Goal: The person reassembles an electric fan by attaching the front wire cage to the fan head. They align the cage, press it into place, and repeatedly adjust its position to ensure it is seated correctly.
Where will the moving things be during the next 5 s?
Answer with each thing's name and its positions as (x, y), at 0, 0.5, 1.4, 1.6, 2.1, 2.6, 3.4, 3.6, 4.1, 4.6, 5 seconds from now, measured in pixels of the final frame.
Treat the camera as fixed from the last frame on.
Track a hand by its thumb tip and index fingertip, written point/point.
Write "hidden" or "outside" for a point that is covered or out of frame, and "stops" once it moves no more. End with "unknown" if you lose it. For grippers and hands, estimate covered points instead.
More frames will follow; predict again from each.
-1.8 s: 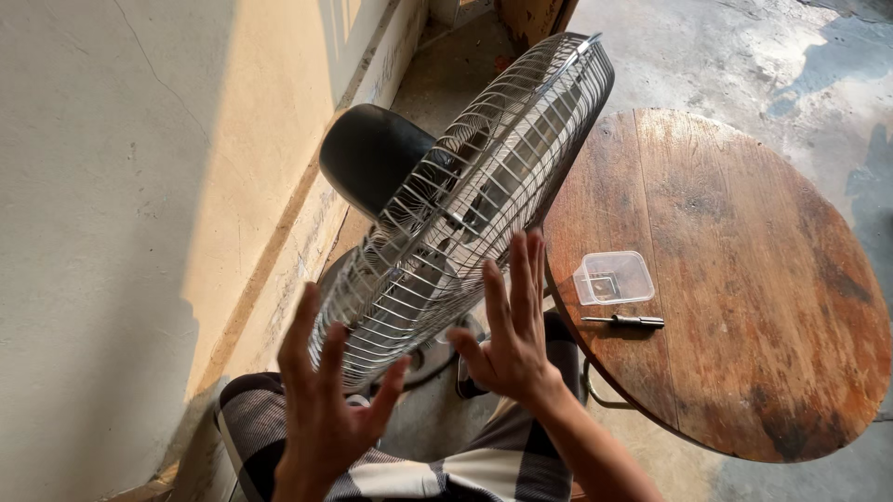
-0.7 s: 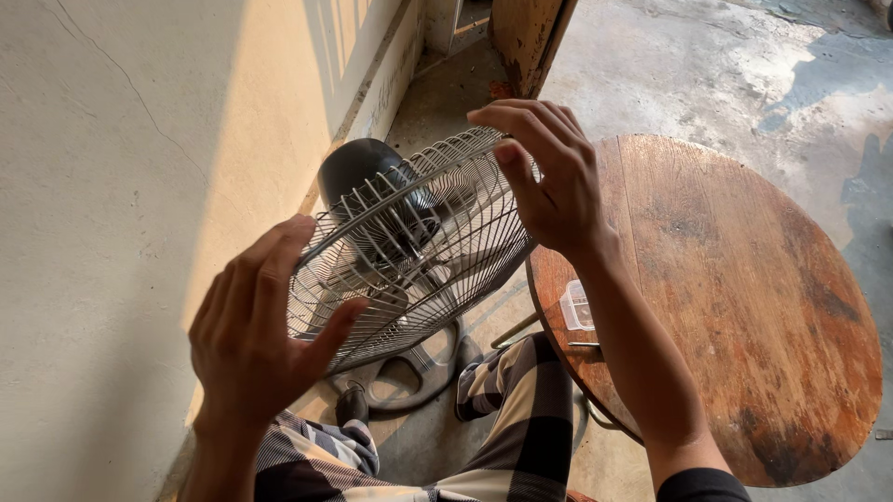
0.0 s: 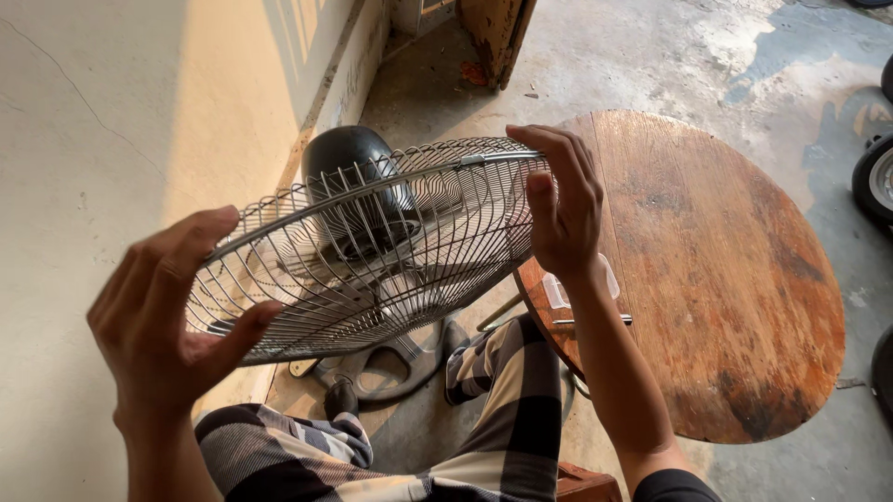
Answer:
electric fan with wire cage: (370, 248) (361, 252) (339, 259) (336, 255) (330, 257) (328, 261) (318, 247) (314, 248) (308, 246) (304, 251) (297, 249)
left hand: (284, 294)/(224, 222) (276, 275)/(214, 199) (332, 246)/(282, 175) (343, 259)/(291, 171) (324, 277)/(270, 189) (262, 287)/(220, 192) (293, 332)/(228, 285) (315, 352)/(246, 308) (379, 383)/(302, 355) (437, 393)/(368, 362) (414, 391)/(371, 366)
right hand: (542, 174)/(516, 136) (539, 197)/(518, 158) (487, 290)/(506, 205) (497, 294)/(528, 210) (505, 310)/(550, 235) (486, 347)/(537, 277) (537, 353)/(530, 293) (533, 347)/(533, 294) (528, 358)/(529, 302) (492, 384)/(506, 323) (492, 379)/(505, 320)

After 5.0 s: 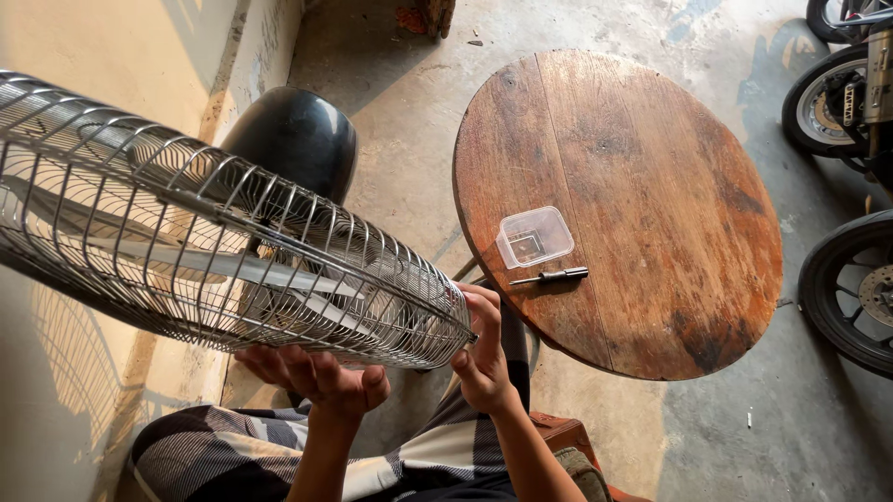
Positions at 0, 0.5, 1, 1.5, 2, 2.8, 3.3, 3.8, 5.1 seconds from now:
electric fan with wire cage: (230, 230) (234, 226) (221, 224) (219, 221) (218, 227) (212, 228) (231, 228) (224, 230) (212, 227)
left hand: (374, 372)/(321, 351) (378, 360)/(335, 351) (398, 375)/(361, 367) (395, 393)/(362, 375) (436, 383)/(436, 363) (417, 384)/(430, 371) (425, 374)/(424, 377) (399, 353)/(438, 340) (422, 362)/(415, 326)
right hand: (454, 353)/(465, 290) (461, 350)/(471, 282) (439, 341)/(446, 311) (460, 355)/(448, 305) (467, 356)/(455, 328) (451, 378)/(441, 348) (470, 354)/(454, 334) (460, 364)/(458, 344) (445, 358)/(453, 336)

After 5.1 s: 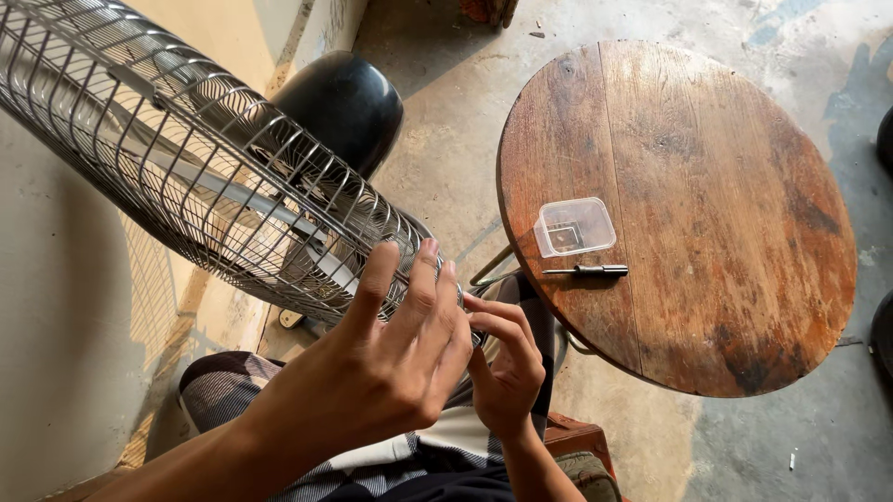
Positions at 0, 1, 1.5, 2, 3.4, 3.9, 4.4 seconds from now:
electric fan with wire cage: (251, 181) (248, 171) (238, 182) (240, 171) (236, 168) (251, 179) (262, 184)
left hand: (436, 333)/(432, 296) (440, 332)/(449, 305) (424, 341)/(448, 330) (440, 344)/(449, 319) (430, 365)/(439, 361) (396, 387)/(421, 362) (421, 365)/(406, 349)
right hand: (461, 338)/(471, 317) (459, 336)/(469, 325) (454, 350)/(464, 313) (455, 342)/(441, 256) (425, 357)/(423, 268) (443, 354)/(440, 263) (450, 357)/(449, 278)

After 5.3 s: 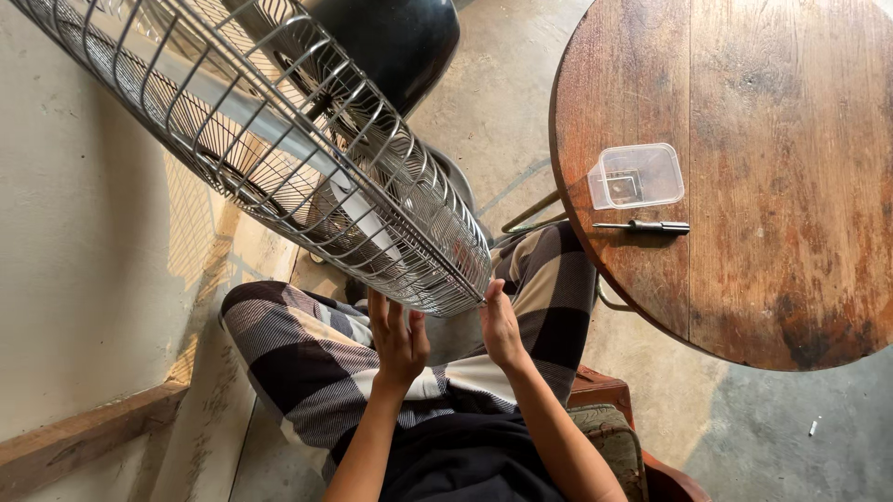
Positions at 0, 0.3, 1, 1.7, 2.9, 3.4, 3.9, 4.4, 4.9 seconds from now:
electric fan with wire cage: (286, 125) (304, 138) (311, 159) (289, 153) (276, 163) (276, 168) (275, 168) (267, 141) (253, 129)
left hand: (416, 312)/(397, 288) (410, 306)/(381, 278) (416, 287)/(418, 272) (411, 303)/(419, 291) (403, 270)/(413, 258) (406, 273)/(417, 262) (404, 276)/(417, 264) (405, 287)/(414, 273) (292, 316)/(297, 304)
right hand: (498, 281)/(453, 274) (471, 289)/(462, 271) (436, 277)/(438, 256) (443, 288)/(438, 270) (443, 274)/(440, 270) (445, 263)/(436, 264) (446, 266)/(426, 258) (460, 290)/(444, 279) (477, 296)/(471, 256)

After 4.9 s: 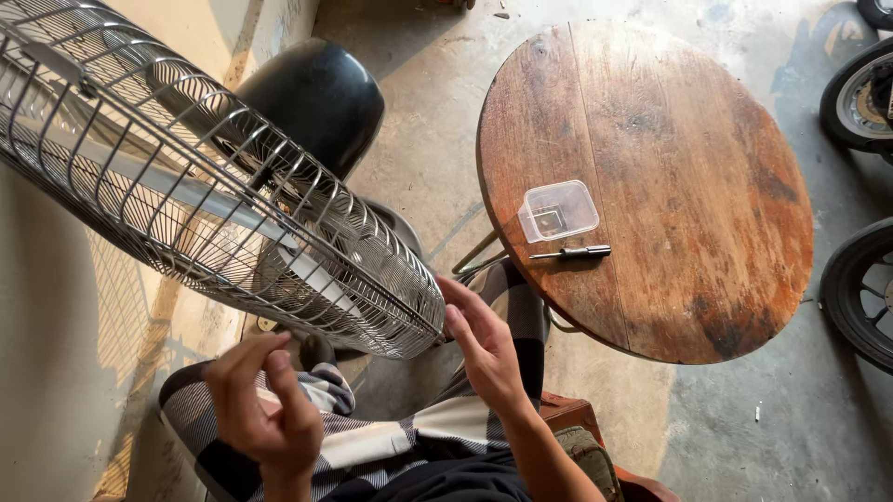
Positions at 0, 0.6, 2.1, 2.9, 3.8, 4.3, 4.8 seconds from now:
electric fan with wire cage: (223, 181) (242, 168) (261, 177) (288, 190) (251, 201) (207, 209) (221, 197)
left hand: (276, 352)/(278, 341) (365, 275)/(353, 203) (409, 317)/(383, 285) (354, 302)/(381, 285) (348, 309)/(374, 296) (322, 314)/(348, 306) (323, 333)/(343, 323)
right hand: (449, 314)/(439, 279) (442, 301)/(409, 216) (494, 303)/(476, 252) (470, 293)/(442, 281) (455, 297)/(425, 279) (426, 298)/(400, 283) (423, 308)/(408, 278)

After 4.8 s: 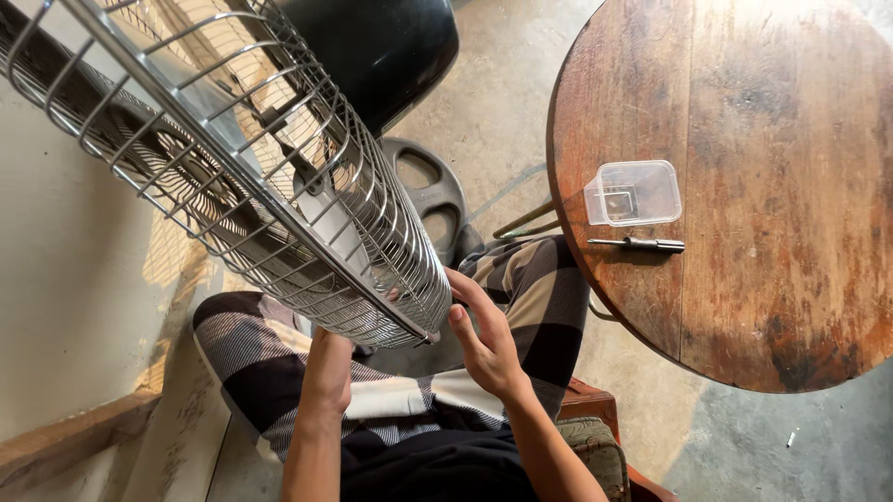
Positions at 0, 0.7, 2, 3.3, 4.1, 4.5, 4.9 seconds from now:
electric fan with wire cage: (251, 146) (269, 153) (261, 140) (244, 170) (273, 164) (256, 181) (223, 188)
left hand: (343, 305)/(365, 295) (317, 328)/(203, 244) (301, 298)/(221, 217) (303, 289)/(237, 226) (296, 311)/(240, 237) (306, 310)/(251, 235) (306, 308)/(249, 236)
right hand: (450, 307)/(439, 267) (463, 308)/(444, 199) (433, 326)/(425, 231) (379, 263)/(348, 164) (434, 344)/(440, 255) (418, 317)/(420, 201) (336, 249)/(334, 116)

